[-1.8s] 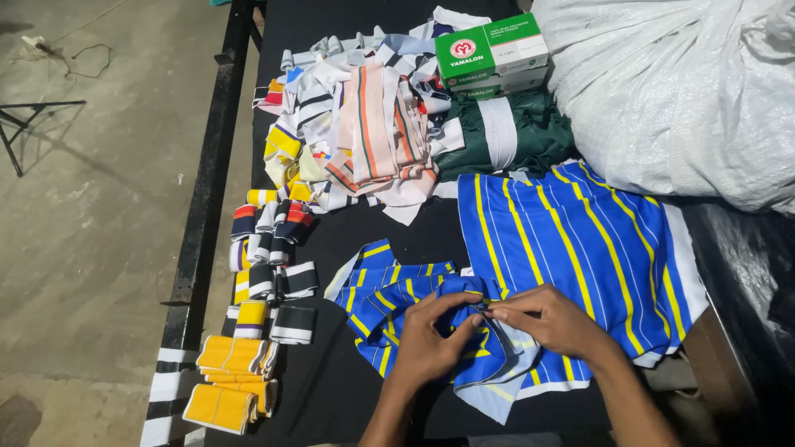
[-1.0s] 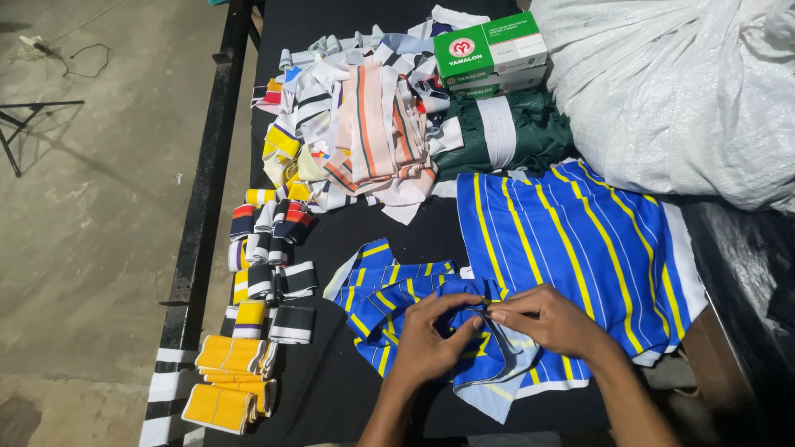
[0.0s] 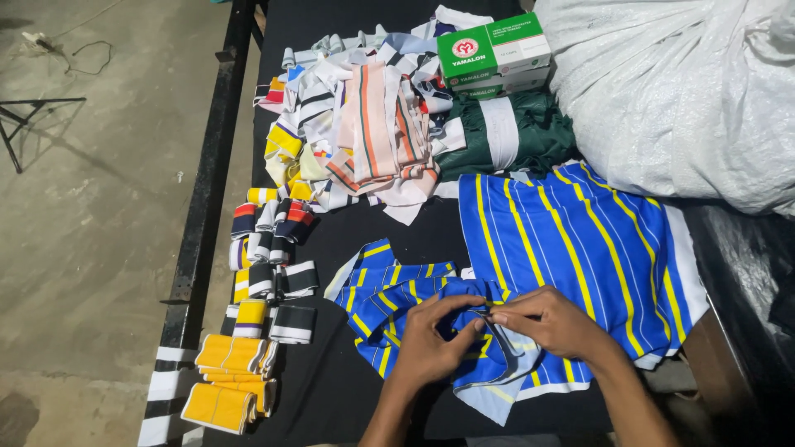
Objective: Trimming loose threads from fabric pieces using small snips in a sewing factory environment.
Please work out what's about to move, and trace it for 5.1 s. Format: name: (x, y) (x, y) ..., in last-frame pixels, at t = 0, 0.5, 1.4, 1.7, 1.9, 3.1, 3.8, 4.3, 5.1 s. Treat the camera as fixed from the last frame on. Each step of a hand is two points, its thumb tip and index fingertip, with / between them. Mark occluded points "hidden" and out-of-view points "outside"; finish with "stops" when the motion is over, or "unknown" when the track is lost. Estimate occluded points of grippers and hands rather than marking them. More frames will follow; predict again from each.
small red and black thread snips: (501, 310) (502, 310) (501, 309) (502, 310) (501, 309) (519, 306) (508, 299) (503, 292) (510, 306)
left hand: (483, 321)/(484, 301) (486, 322)/(487, 303) (485, 320)/(485, 301) (487, 322)/(487, 301) (486, 322)/(487, 300) (475, 323)/(479, 292) (452, 297)/(442, 293) (456, 300)/(472, 297) (455, 307)/(472, 306)
right hand: (497, 321)/(484, 315) (496, 321)/(483, 319) (497, 320)/(484, 315) (497, 320)/(484, 315) (497, 319)/(483, 319) (490, 318)/(483, 305) (483, 309)/(478, 305) (481, 304)/(472, 295) (479, 320)/(477, 315)

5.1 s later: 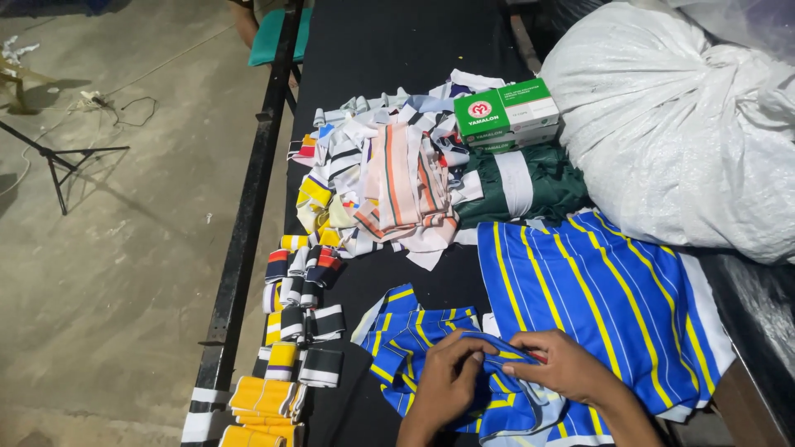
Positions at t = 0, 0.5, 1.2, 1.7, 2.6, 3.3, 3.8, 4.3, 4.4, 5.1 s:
small red and black thread snips: (532, 354) (533, 352) (535, 351) (556, 341) (534, 359) (531, 364) (527, 362) stops
left hand: (478, 355)/(495, 355) (484, 360)/(502, 360) (491, 358)/(504, 360) (485, 354)/(491, 349) (493, 359)/(492, 352) (493, 360)/(495, 351) (496, 362)/(497, 350) (498, 364)/(498, 351) (495, 361)/(498, 352) (500, 367)/(500, 348)
right hand: (502, 368)/(499, 363) (509, 368)/(505, 345) (510, 362)/(512, 336) (532, 358)/(533, 349) (518, 365)/(498, 363) (519, 370)/(501, 368) (519, 370)/(503, 364) (519, 369)/(505, 365) (519, 369)/(505, 365) (517, 367)/(504, 358)

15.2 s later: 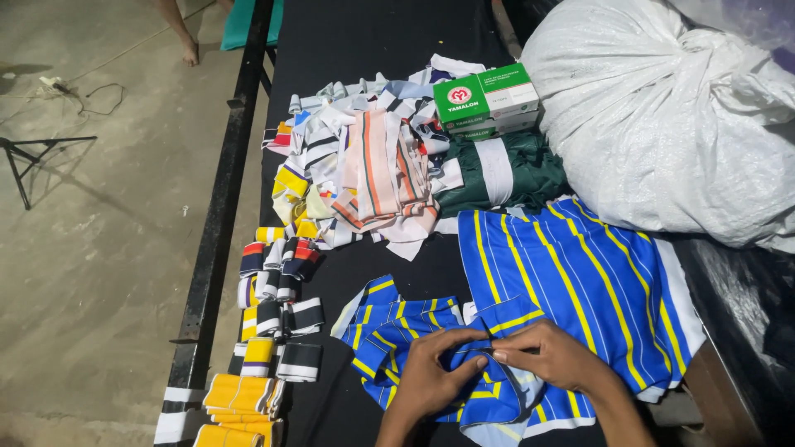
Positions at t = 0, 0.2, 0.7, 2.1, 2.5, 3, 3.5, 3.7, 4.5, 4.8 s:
small red and black thread snips: (508, 349) (506, 349) (508, 350) (508, 352) (508, 352) (507, 352) (507, 351) (507, 352) (524, 332) (510, 335)
left hand: (487, 358)/(486, 336) (487, 358)/(486, 336) (488, 360)/(487, 336) (489, 363)/(489, 337) (487, 362)/(488, 334) (488, 364)/(491, 334) (488, 364)/(491, 334) (487, 364)/(492, 335) (472, 351)/(488, 337) (479, 363)/(488, 328)
right hand: (494, 356)/(482, 355) (496, 356)/(483, 353) (495, 355)/(485, 366) (495, 360)/(485, 362) (496, 361)/(483, 356) (495, 360)/(483, 356) (495, 361)/(487, 369) (495, 361)/(483, 361) (518, 344)/(497, 337) (490, 355)/(484, 343)

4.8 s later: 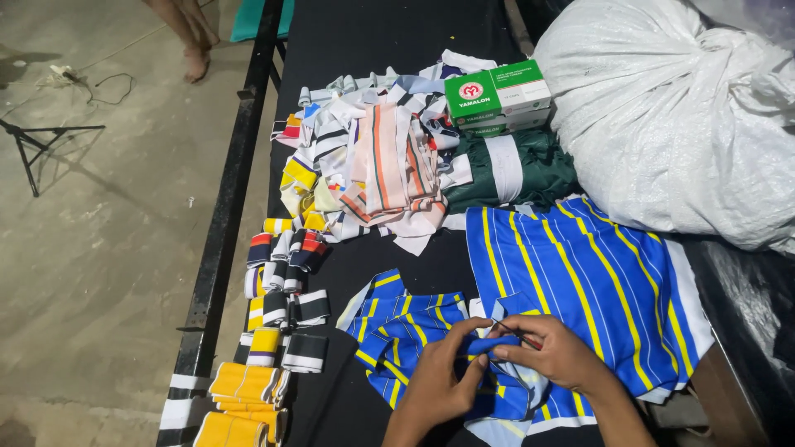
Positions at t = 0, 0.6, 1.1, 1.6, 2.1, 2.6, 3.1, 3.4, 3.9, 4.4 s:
small red and black thread snips: (515, 333) (523, 337) (527, 327) (537, 309) (520, 352) stops
left hand: (485, 359)/(494, 324) (473, 345)/(457, 351) (459, 342)/(489, 345) (480, 346)/(487, 342) (480, 351)/(480, 339) (483, 353)/(481, 339) (485, 355)/(484, 334) (486, 355)/(486, 333) (485, 353)/(485, 332) (487, 357)/(491, 337)
right hand: (495, 352)/(488, 340) (504, 354)/(501, 350) (504, 337)/(500, 330) (528, 325)/(505, 290) (504, 361)/(490, 357) (507, 354)/(492, 352) (501, 355)/(488, 345) stops

